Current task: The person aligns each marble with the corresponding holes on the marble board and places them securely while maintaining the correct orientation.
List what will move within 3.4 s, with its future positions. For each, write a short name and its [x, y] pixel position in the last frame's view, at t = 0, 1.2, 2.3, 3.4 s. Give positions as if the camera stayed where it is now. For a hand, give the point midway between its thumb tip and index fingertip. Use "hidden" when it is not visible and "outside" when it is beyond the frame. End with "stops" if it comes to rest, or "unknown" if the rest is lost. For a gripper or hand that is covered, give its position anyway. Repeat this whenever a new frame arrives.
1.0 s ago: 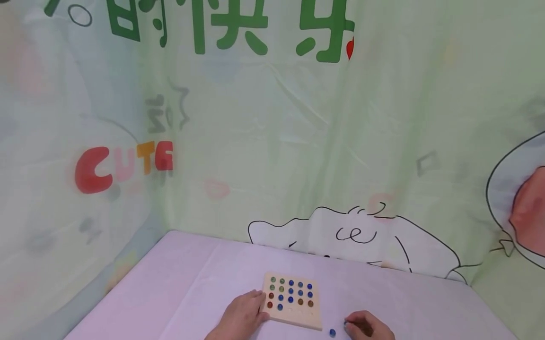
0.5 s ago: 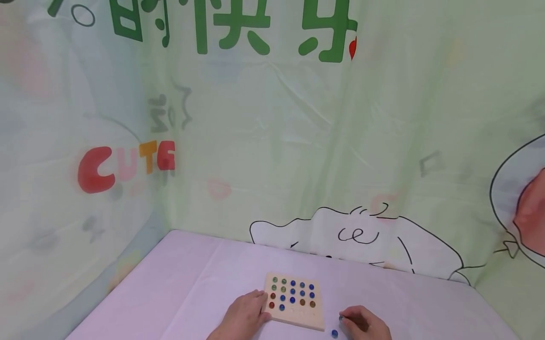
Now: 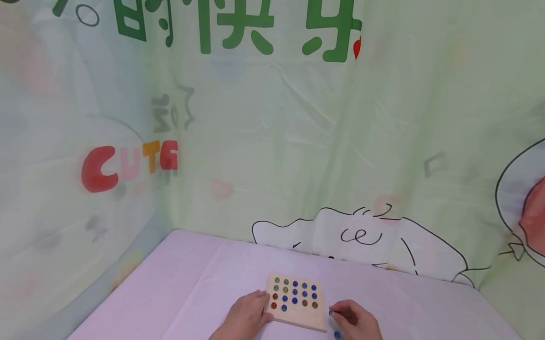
light blue glass marble: [331, 312] [307, 306] [295, 309] [294, 310]
right hand: [345, 312] [320, 305] [307, 306] [307, 309]

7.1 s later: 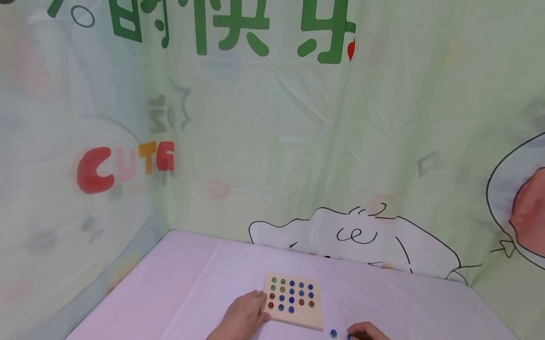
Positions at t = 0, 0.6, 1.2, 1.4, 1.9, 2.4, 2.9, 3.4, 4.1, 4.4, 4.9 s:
dark blue glass marble: [351, 337] [344, 330] [333, 319] [330, 318] [322, 314] [312, 311] [306, 310] [302, 311] stops
right hand: [360, 335] [355, 328] [346, 317] [343, 316] [334, 313] [324, 309] [317, 308] [313, 309] [319, 307] [331, 307] [346, 318]

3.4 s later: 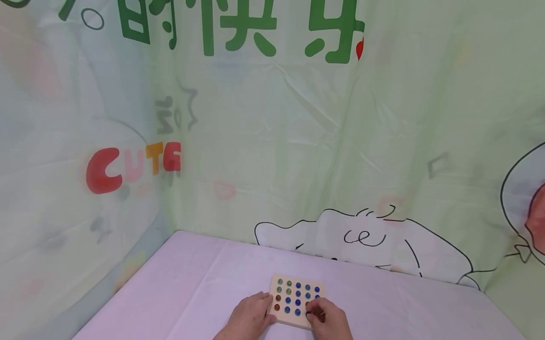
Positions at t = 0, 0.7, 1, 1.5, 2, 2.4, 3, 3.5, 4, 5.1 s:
blue glass marble: [340, 337] [340, 337] [340, 337] [340, 337] [340, 337] [340, 333] [340, 332] [338, 327] [329, 319] hidden
right hand: [319, 312] [326, 311] [338, 311] [353, 322] [351, 328] [350, 332] [351, 330] [349, 325] [340, 318] unknown

